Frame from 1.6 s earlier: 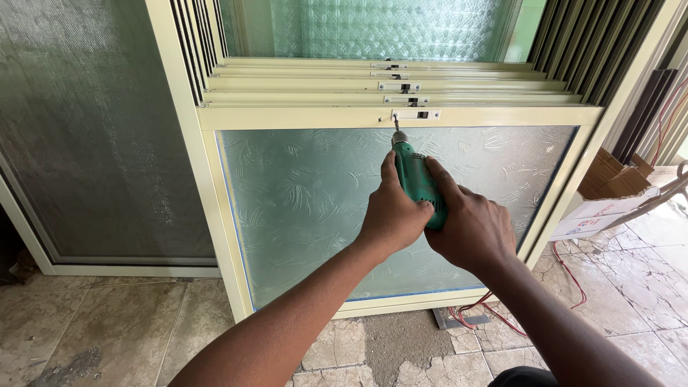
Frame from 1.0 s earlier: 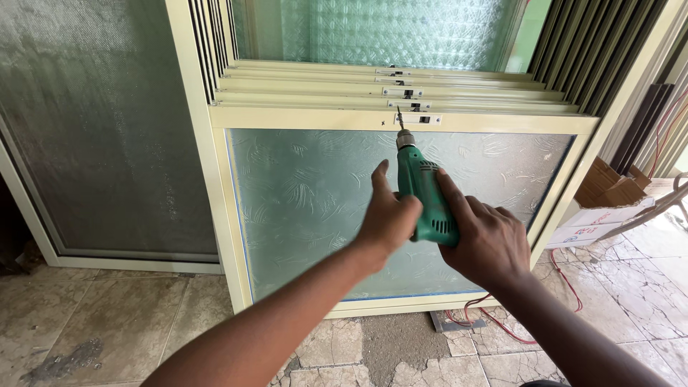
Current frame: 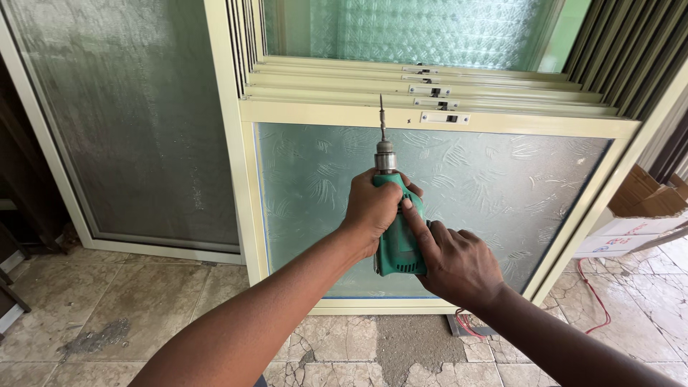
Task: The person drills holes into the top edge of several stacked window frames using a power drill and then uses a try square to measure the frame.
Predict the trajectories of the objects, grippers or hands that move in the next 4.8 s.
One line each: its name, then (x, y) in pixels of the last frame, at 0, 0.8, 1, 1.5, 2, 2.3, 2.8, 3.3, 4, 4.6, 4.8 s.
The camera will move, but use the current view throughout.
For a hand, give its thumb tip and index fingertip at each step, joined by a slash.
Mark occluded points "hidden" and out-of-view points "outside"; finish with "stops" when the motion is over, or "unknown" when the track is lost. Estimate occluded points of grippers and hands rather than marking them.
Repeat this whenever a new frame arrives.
left hand: (396, 195)/(407, 186) (397, 202)/(409, 189) (397, 204)/(409, 191) (396, 205)/(408, 193) (397, 205)/(407, 192) (396, 205)/(407, 193) (397, 205)/(407, 193) (397, 204)/(407, 193) (393, 199)/(404, 188) (391, 216)/(391, 217) (393, 210)/(391, 216)

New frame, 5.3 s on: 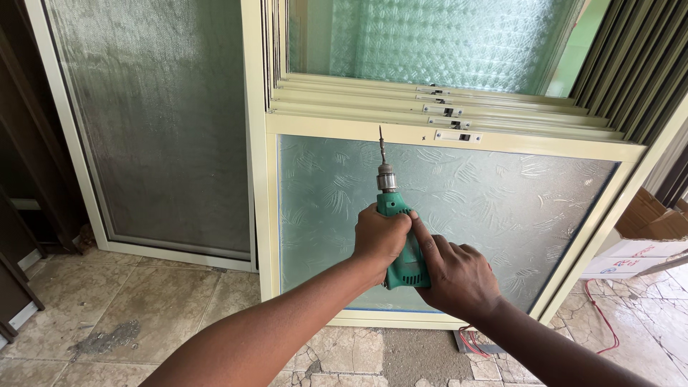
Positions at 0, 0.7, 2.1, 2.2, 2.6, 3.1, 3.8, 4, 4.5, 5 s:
green corded power drill: (401, 238) (402, 233) (394, 213) stops
left hand: (406, 220)/(402, 225) (404, 222)/(406, 221) (390, 232)/(391, 223) stops
right hand: (412, 274)/(414, 211) (417, 266)/(423, 208) (404, 256)/(425, 228) (405, 257)/(430, 240) (405, 258)/(429, 240) (409, 257)/(430, 242) (406, 256)/(427, 231) (406, 258)/(430, 242) stops

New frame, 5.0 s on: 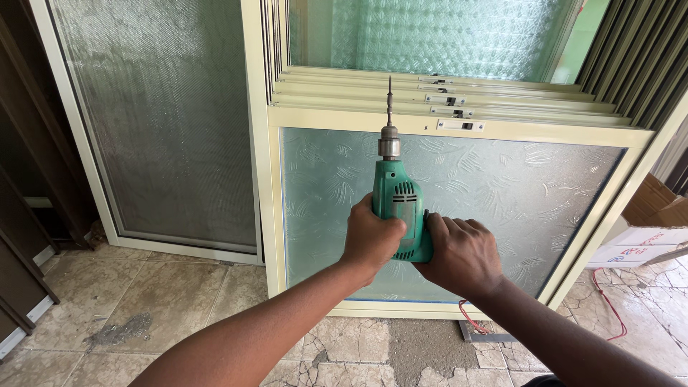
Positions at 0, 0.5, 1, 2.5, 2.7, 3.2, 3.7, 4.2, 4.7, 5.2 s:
left hand: (396, 228)/(396, 217) (396, 229)/(397, 216) (399, 218)/(400, 215) (408, 213)/(412, 220) stops
right hand: (410, 249)/(433, 230) (410, 251)/(428, 218) (399, 263)/(408, 187) (405, 253)/(405, 178) stops

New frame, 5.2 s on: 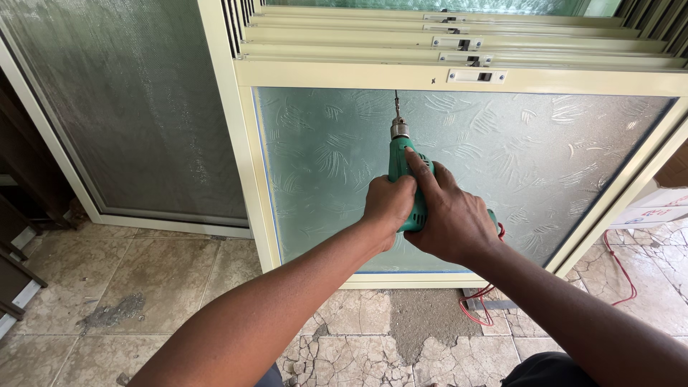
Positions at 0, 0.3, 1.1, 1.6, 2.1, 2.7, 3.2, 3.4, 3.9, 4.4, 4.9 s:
green corded power drill: (409, 180) (410, 180) (409, 180) (412, 181) (411, 181) (409, 180) (410, 181) (410, 182) (410, 183) (410, 179) (417, 209)
left hand: (412, 185)/(414, 195) (413, 188)/(415, 197) (414, 188)/(413, 197) (414, 189)/(415, 196) (414, 188)/(414, 197) (413, 188)/(414, 198) (414, 188)/(415, 197) (414, 188)/(415, 198) (414, 188)/(417, 198) (413, 187)/(417, 195) (333, 115)/(344, 84)
right hand: (410, 233)/(413, 145) (411, 234)/(414, 145) (413, 235)/(415, 149) (409, 235)/(417, 149) (412, 236)/(415, 147) (408, 234)/(415, 149) (410, 235)/(416, 150) (410, 235)/(416, 150) (412, 237)/(415, 149) (416, 235)/(419, 150) (424, 258)/(425, 180)

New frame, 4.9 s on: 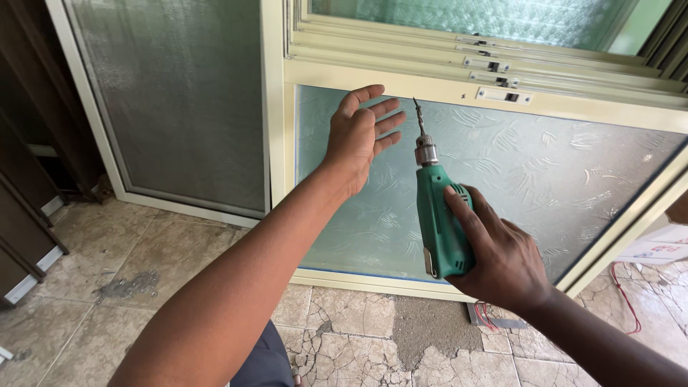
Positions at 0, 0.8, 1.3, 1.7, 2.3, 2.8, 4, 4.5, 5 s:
green corded power drill: (443, 215) (436, 227) (441, 225) (446, 213) (465, 188) (505, 181) (495, 173) (500, 169) (493, 172)
left hand: (371, 119)/(383, 93) (379, 128)/(404, 110) (384, 137)/(411, 111) (417, 161)/(425, 155) (456, 161)/(463, 161) (402, 124)/(421, 65) (400, 133)/(414, 72) stops
right hand: (445, 263)/(455, 187) (441, 275)/(442, 200) (443, 274)/(448, 199) (446, 266)/(458, 187) (462, 242)/(496, 159) (494, 234)/(539, 159) (482, 215)/(523, 154) (481, 209)/(523, 149) (478, 215)/(519, 150)

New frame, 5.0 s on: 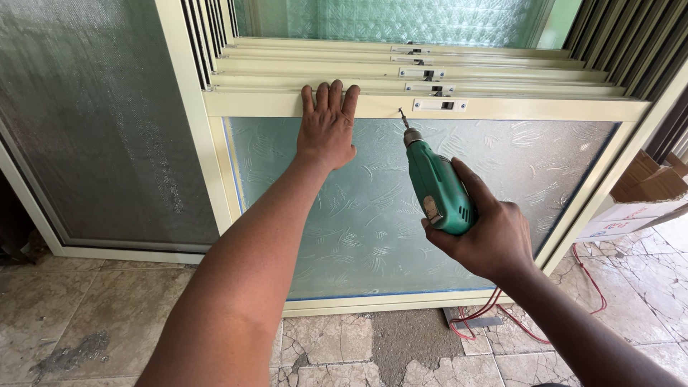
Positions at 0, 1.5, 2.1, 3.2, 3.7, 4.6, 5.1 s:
green corded power drill: (436, 184) (439, 222) (431, 233) (368, 245) (374, 253) (596, 288) outside
left hand: (345, 146)/(351, 86) (342, 128)/(351, 119) (361, 128)/(356, 140) (343, 204)/(355, 190) (366, 218)/(377, 215) (333, 300)/(355, 274) (308, 321)/(331, 300)
right hand: (428, 229)/(459, 159) (447, 265)/(461, 195) (434, 261)/(445, 208) (388, 277)/(385, 209) (366, 291)/(393, 222) (580, 314)/(623, 298) outside

